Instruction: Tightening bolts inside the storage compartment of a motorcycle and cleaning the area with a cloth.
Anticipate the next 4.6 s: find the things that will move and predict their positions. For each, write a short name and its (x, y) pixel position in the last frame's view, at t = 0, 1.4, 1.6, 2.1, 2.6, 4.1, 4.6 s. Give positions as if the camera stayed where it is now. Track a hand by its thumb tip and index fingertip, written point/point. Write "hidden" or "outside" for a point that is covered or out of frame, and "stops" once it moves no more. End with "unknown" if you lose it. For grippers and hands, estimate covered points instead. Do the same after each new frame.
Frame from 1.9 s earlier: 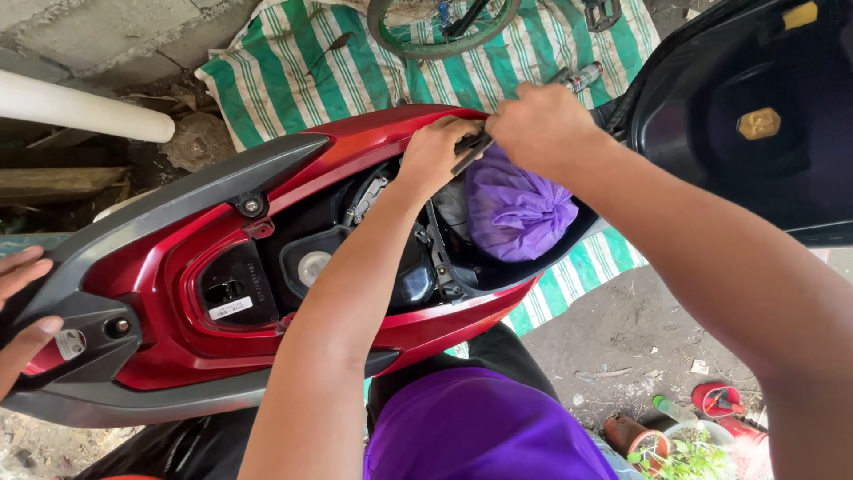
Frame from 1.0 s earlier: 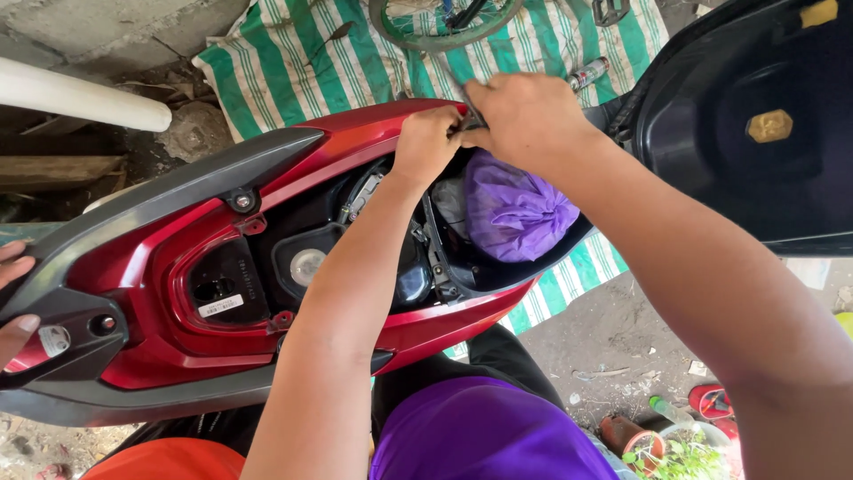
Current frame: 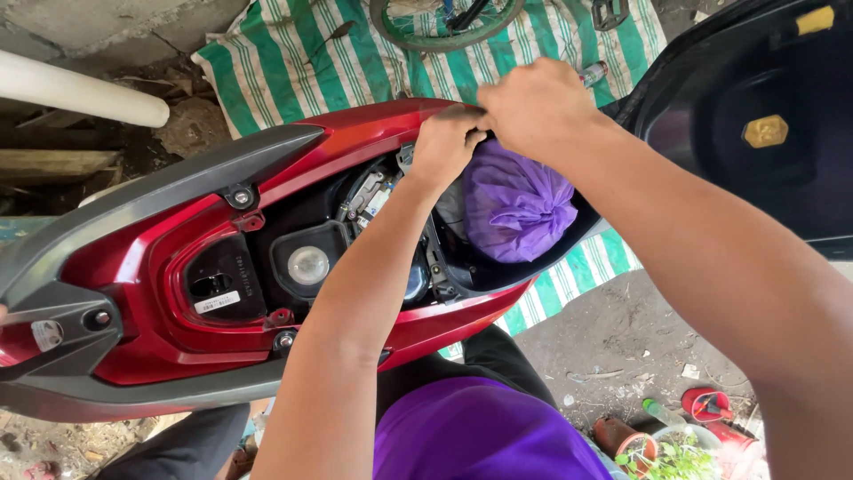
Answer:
dark metal T-handle socket wrench: (480, 120) (489, 124) (495, 108) (482, 114) (484, 108) (479, 94) (487, 122)
right hand: (498, 110)/(505, 108) (517, 121)/(501, 82) (481, 102)/(517, 118) (511, 96)/(521, 91) (471, 108)/(516, 145) (480, 96)/(509, 109) (488, 136)/(495, 93)

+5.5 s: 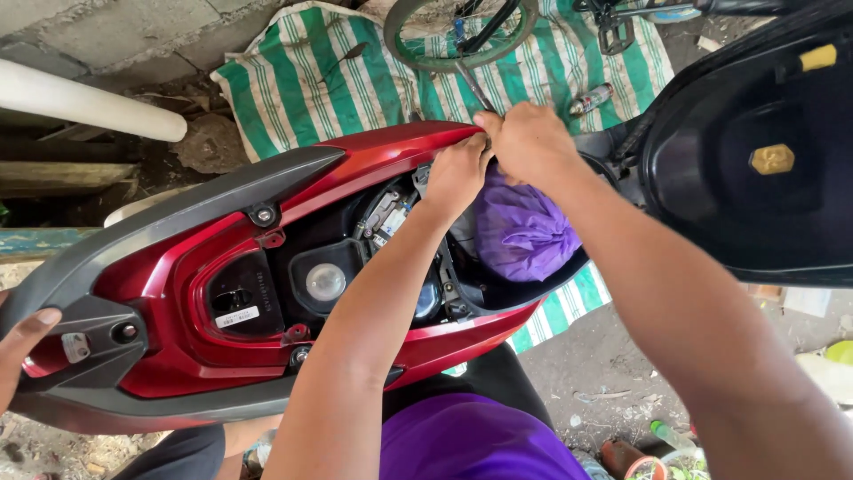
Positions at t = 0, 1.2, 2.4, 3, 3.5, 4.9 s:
dark metal T-handle socket wrench: (490, 115) (518, 163) (507, 139) (489, 143) (497, 126) (509, 158)
right hand: (475, 129)/(507, 151) (538, 164)/(492, 129) (491, 106)/(521, 151) (474, 135)/(534, 152) (494, 137)/(538, 148) (502, 144)/(499, 142)

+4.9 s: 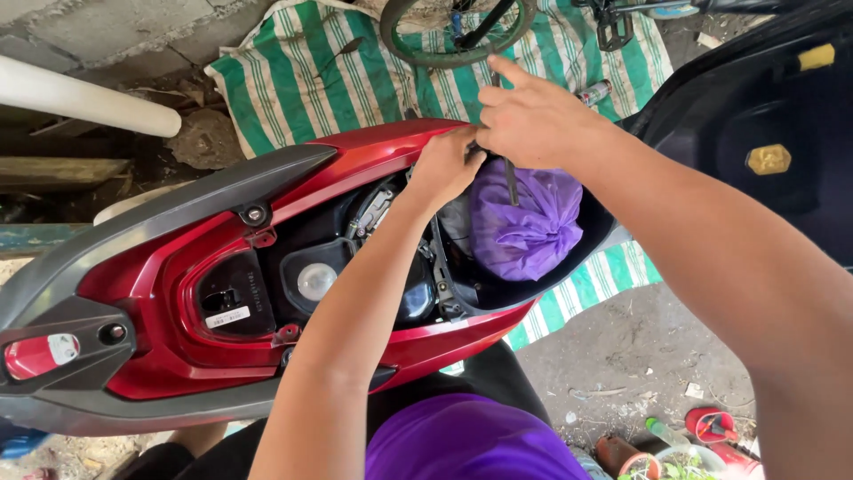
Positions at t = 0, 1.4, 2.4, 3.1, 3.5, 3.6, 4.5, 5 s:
dark metal T-handle socket wrench: (507, 157) (456, 164) (488, 137) (500, 135) (501, 140) (501, 135) (558, 271) (529, 322)
left hand: (479, 153)/(488, 140) (471, 160)/(461, 172) (439, 66)/(445, 64) (454, 53)/(467, 47) (461, 51)/(473, 46) (466, 47)/(477, 44) (460, 232)/(473, 225) (482, 283)/(484, 283)
right hand: (499, 143)/(496, 141) (471, 147)/(481, 158) (489, 155)/(478, 143) (502, 157)/(484, 152) (500, 156)/(485, 153) (500, 157)/(482, 151) (571, 301)/(570, 297) (553, 339)/(544, 326)

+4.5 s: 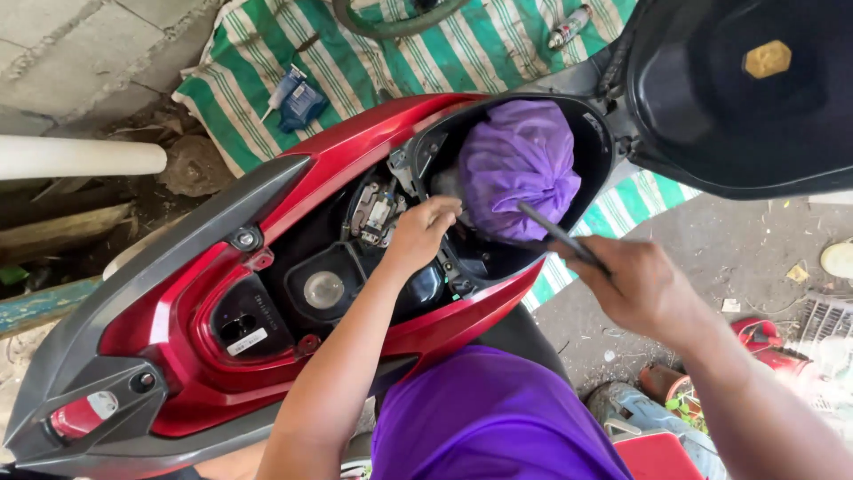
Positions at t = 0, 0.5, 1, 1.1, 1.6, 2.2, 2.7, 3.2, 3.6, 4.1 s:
dark metal T-handle socket wrench: (553, 237) (540, 288) (513, 301) (512, 302) (536, 295) (536, 292) (569, 267) (495, 131) (498, 120) (454, 122)
left hand: (452, 213)/(464, 203) (489, 255)/(491, 255) (494, 216)/(501, 215) (467, 197)/(485, 193) (511, 214)/(529, 230) (532, 193)/(540, 215) (368, 211)/(404, 204) (364, 212)/(389, 215) (365, 198)/(383, 204) (400, 31)/(411, 29)
right hand: (572, 265)/(571, 260) (562, 305)/(551, 293) (529, 324)/(512, 306) (532, 326)/(510, 304) (535, 309)/(526, 310) (533, 305)/(531, 306) (565, 285)/(555, 273) (487, 151)/(483, 151) (491, 142)/(492, 141) (448, 144)/(466, 148)

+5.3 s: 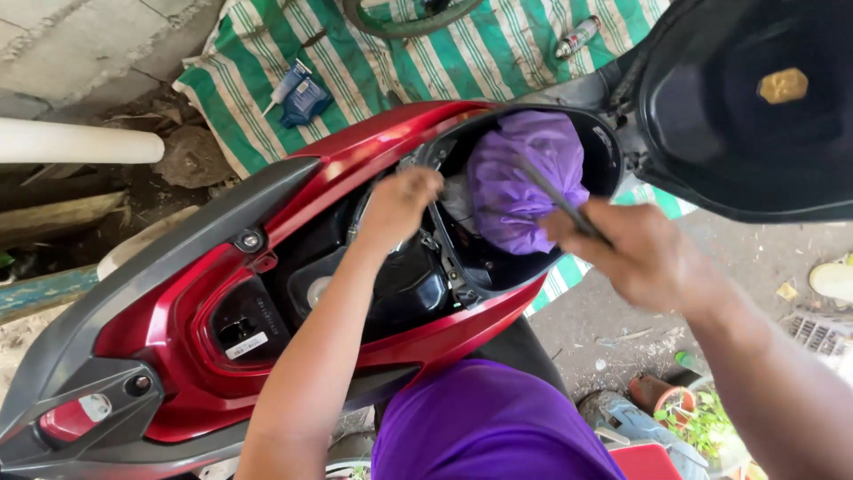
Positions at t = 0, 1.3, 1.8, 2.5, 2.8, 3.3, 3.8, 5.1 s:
dark metal T-handle socket wrench: (560, 207) (550, 299) (527, 297) (519, 306) (526, 304) (523, 293) (545, 305) (739, 347)
left hand: (434, 180)/(441, 192) (499, 262)/(492, 257) (506, 261)/(495, 255) (512, 271)/(498, 262) (506, 268)/(500, 269) (513, 258)/(500, 264) (532, 245)/(564, 290) (528, 279)/(518, 239)
right hand: (566, 241)/(550, 234) (576, 330)/(585, 337) (550, 327)/(553, 326) (537, 345)/(532, 331) (541, 339)/(542, 336) (538, 323)/(538, 327) (533, 327)/(547, 329) (738, 352)/(729, 350)

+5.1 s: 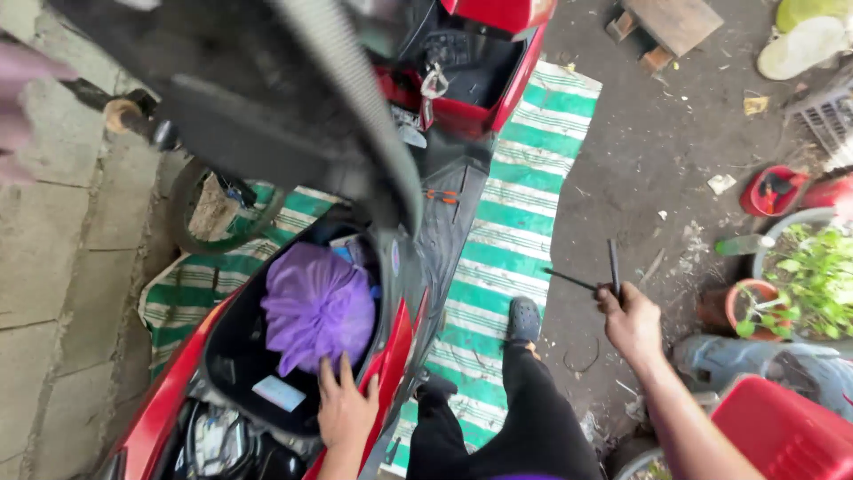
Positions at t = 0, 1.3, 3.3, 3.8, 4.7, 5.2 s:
grey cleaning cloth: hidden hidden outside outside (748, 196) (734, 214)
right hand: (602, 290)/(600, 291) (718, 362)/(720, 370) outside outside (741, 195)/(753, 187) (727, 207)/(724, 200)

